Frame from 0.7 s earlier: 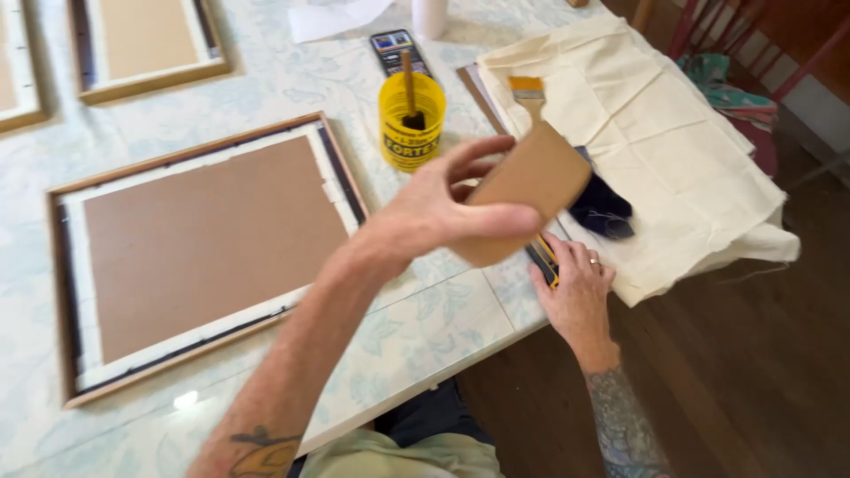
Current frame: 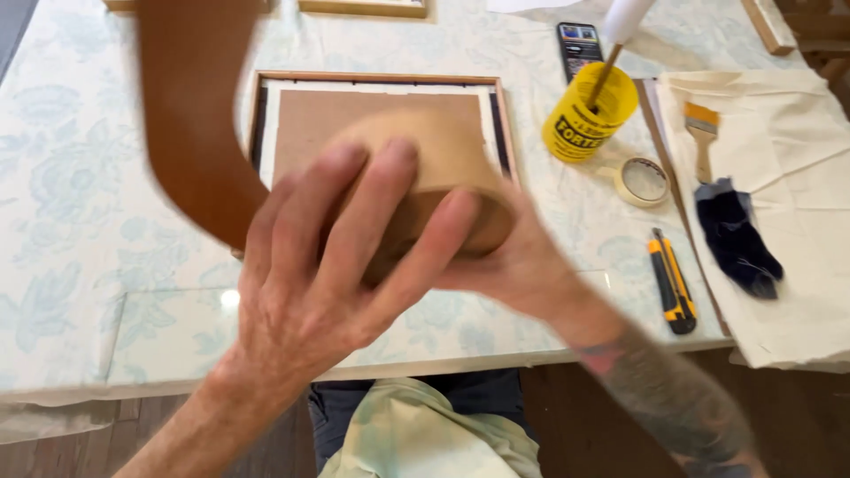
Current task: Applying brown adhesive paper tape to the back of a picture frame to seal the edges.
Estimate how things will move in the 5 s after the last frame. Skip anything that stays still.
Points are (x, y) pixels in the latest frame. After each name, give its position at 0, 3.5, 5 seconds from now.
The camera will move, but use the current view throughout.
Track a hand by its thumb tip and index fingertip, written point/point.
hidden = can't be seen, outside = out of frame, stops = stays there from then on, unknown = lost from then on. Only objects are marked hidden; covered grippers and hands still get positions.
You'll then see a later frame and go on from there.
roll of brown paper tape: (418, 186) (509, 221) hidden
strip of brown paper tape: (197, 119) (356, 233) (384, 215)
left hand: (415, 211)/(457, 195) (241, 267)/(252, 242) (252, 257)/(259, 240)
right hand: (406, 272)/(398, 189) (510, 236)/(511, 202) (472, 222)/(445, 209)

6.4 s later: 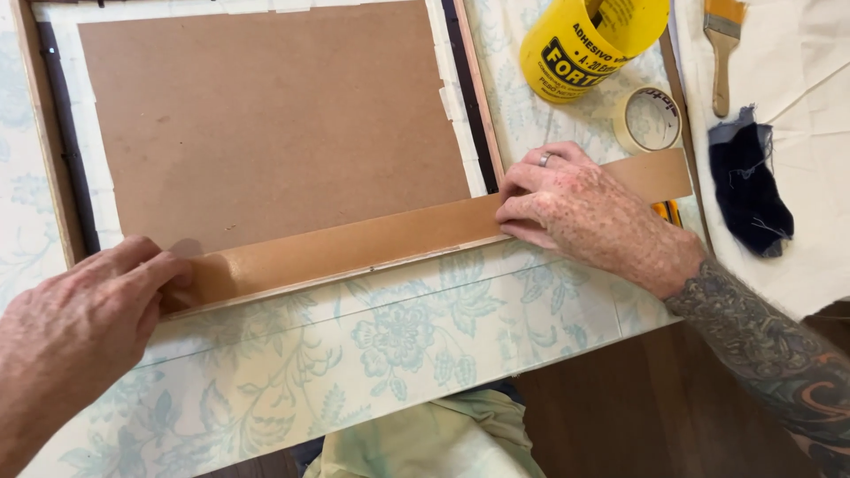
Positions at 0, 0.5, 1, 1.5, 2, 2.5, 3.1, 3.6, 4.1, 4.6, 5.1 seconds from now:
strip of brown paper tape: (343, 248) (345, 247) (346, 247) (290, 256) (289, 255) (291, 255) (290, 254) (288, 254) (288, 254) (289, 254) (300, 252)
left hand: (159, 297)/(182, 268) (173, 287)/(187, 265) (178, 279)/(178, 266) (430, 283)/(417, 235) (430, 289)/(417, 235) (429, 291)/(416, 238) (431, 294)/(417, 237) (431, 295)/(417, 236) (432, 295)/(416, 237) (433, 294)/(416, 238) (456, 206)/(453, 186)
right hand: (503, 232)/(501, 223) (507, 222)/(507, 207) (507, 220)/(504, 190) (504, 220)/(501, 191) (500, 187)/(505, 186) (499, 199)/(509, 191) (500, 200)/(509, 189) (500, 189)/(511, 190) (500, 223)/(509, 210) (492, 182)/(500, 174) (603, 194)/(668, 130)

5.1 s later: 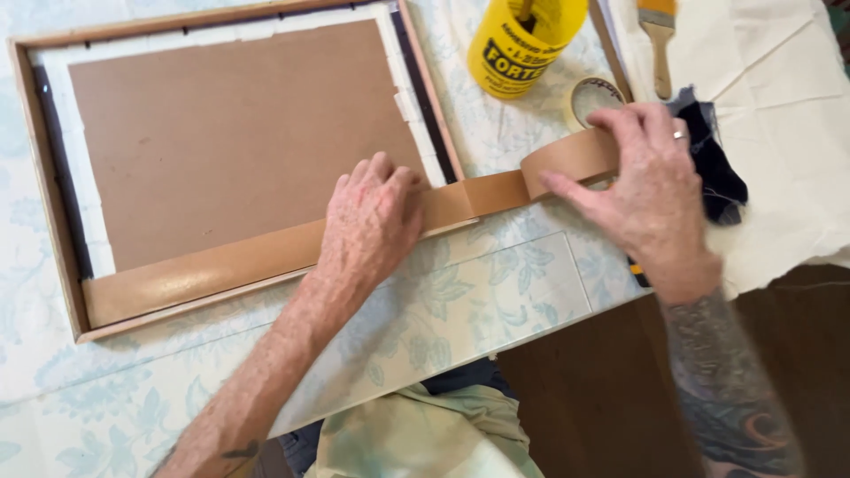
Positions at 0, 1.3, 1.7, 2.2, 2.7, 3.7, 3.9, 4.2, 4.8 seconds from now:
roll of brown paper tape: (571, 163) (751, 199) stops
strip of brown paper tape: (276, 254) (575, 342) (560, 297) (562, 285) (562, 284) (565, 283) (565, 286) (562, 287) (567, 310)
left hand: (420, 203)/(415, 186) (610, 273)/(572, 199) (605, 202)/(586, 174) (596, 170)/(586, 156) (584, 184)/(570, 160) (591, 178)/(585, 170) (590, 184)/(585, 151) (591, 189)/(585, 166) (582, 219)/(573, 188)
right hand: (546, 178)/(596, 115) (642, 252)/(626, 206) (619, 185)/(618, 165) (650, 159)/(609, 154) (611, 183)/(595, 176) (604, 187)/(595, 183) (606, 187)/(596, 184) (626, 188)/(608, 175) (653, 211)/(645, 202)

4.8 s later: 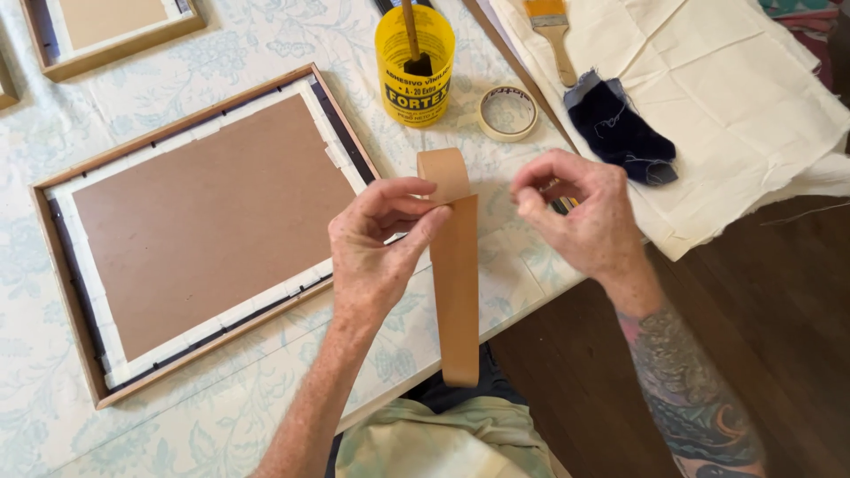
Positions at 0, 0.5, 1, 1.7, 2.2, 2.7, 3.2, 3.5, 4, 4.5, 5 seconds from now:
strip of brown paper tape: (457, 292) (454, 314) (449, 313) (490, 313) (472, 326) (464, 322) (461, 324) (454, 316) (453, 314) (453, 310) (453, 305)
yellow and black utility knife: (564, 203) (564, 203) (564, 203) (564, 203) (564, 203) (564, 203) (571, 200) (570, 196) (559, 196) (587, 206) (594, 250)
left hand: (451, 212)/(433, 189) (461, 220)/(455, 215) (460, 223)/(462, 217) (462, 236)/(466, 234) (458, 241)/(463, 240) (442, 254)/(452, 245) (449, 258)/(451, 238) (448, 249)/(444, 225) (444, 242)/(441, 222) (439, 230)/(442, 216) (425, 211)/(436, 223)
right hand: (515, 190)/(502, 184) (466, 216)/(467, 210) (473, 218)/(478, 211) (474, 215)/(469, 219) (471, 235)/(475, 232) (468, 242)/(472, 243) (556, 205)/(585, 184) (567, 223)/(580, 189) (585, 228)/(572, 180) (602, 239)/(600, 214) (611, 262)/(600, 238)

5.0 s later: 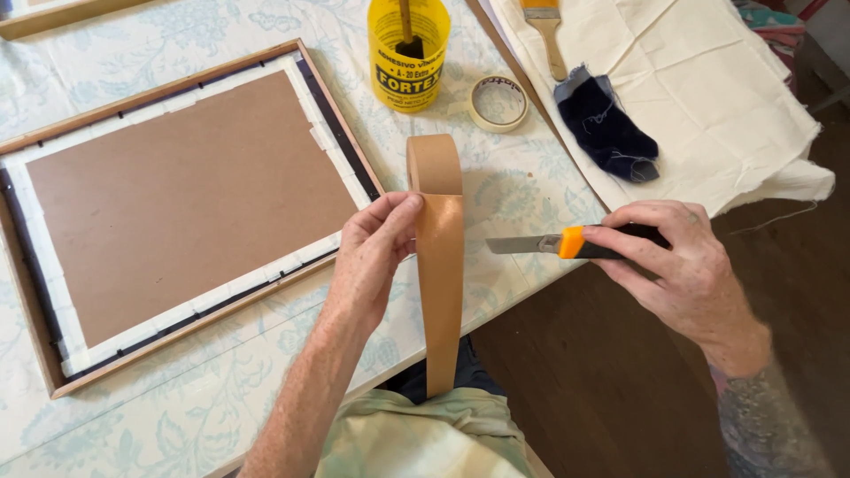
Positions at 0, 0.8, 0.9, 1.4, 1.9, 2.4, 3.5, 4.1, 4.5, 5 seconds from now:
strip of brown paper tape: (442, 295) (448, 301) (450, 300) (453, 295) (440, 296) (421, 273) (380, 286) (306, 304) (282, 368) (345, 310)
yellow and black utility knife: (584, 243) (537, 218) (535, 208) (527, 200) (573, 198) (543, 198) (546, 210) stops
left hand: (417, 199)/(428, 211) (460, 235)/(446, 206) (464, 233)/(449, 207) (464, 227)/(460, 226) (465, 237)/(467, 222) (447, 190)/(438, 169) (347, 220)/(353, 213) (159, 261)/(191, 237) (103, 438)/(39, 428) (329, 207)/(243, 136)
right hand: (598, 256)/(590, 231) (556, 232)/(542, 201) (553, 219)/(539, 189) (540, 204)/(523, 186) (570, 224)/(578, 179) (504, 201)/(495, 185) (439, 151)/(448, 112) (372, 284)/(357, 237) (365, 339)/(357, 307) (430, 43)/(433, 38)

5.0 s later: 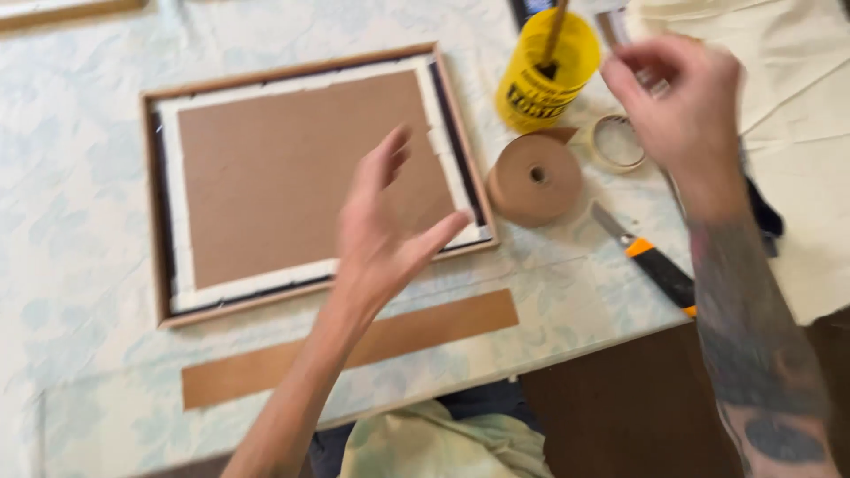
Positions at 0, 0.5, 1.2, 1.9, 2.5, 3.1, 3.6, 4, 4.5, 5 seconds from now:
black foam brush with wooden handle: (554, 37) (554, 35) (575, 31) (575, 33) (679, 47) (357, 334) (275, 381) (270, 388) (415, 350) (595, 316)
left hand: (465, 214)/(399, 129) (560, 101)/(538, 16) (558, 108)/(551, 13) (556, 109)/(544, 13) (520, 129)/(487, 49) (221, 392)/(212, 379) (226, 394)/(220, 385) (226, 395)/(220, 386) (234, 397)/(227, 383) (236, 403)/(227, 385)
right hand: (592, 73)/(596, 69) (544, 26)/(566, 35) (567, 19)/(595, 18) (570, 24)/(584, 20) (726, 46)/(714, 57) (352, 330)/(350, 323) (267, 385)/(262, 376) (262, 394)/(258, 389) (407, 352)/(405, 348) (584, 312)/(582, 311)

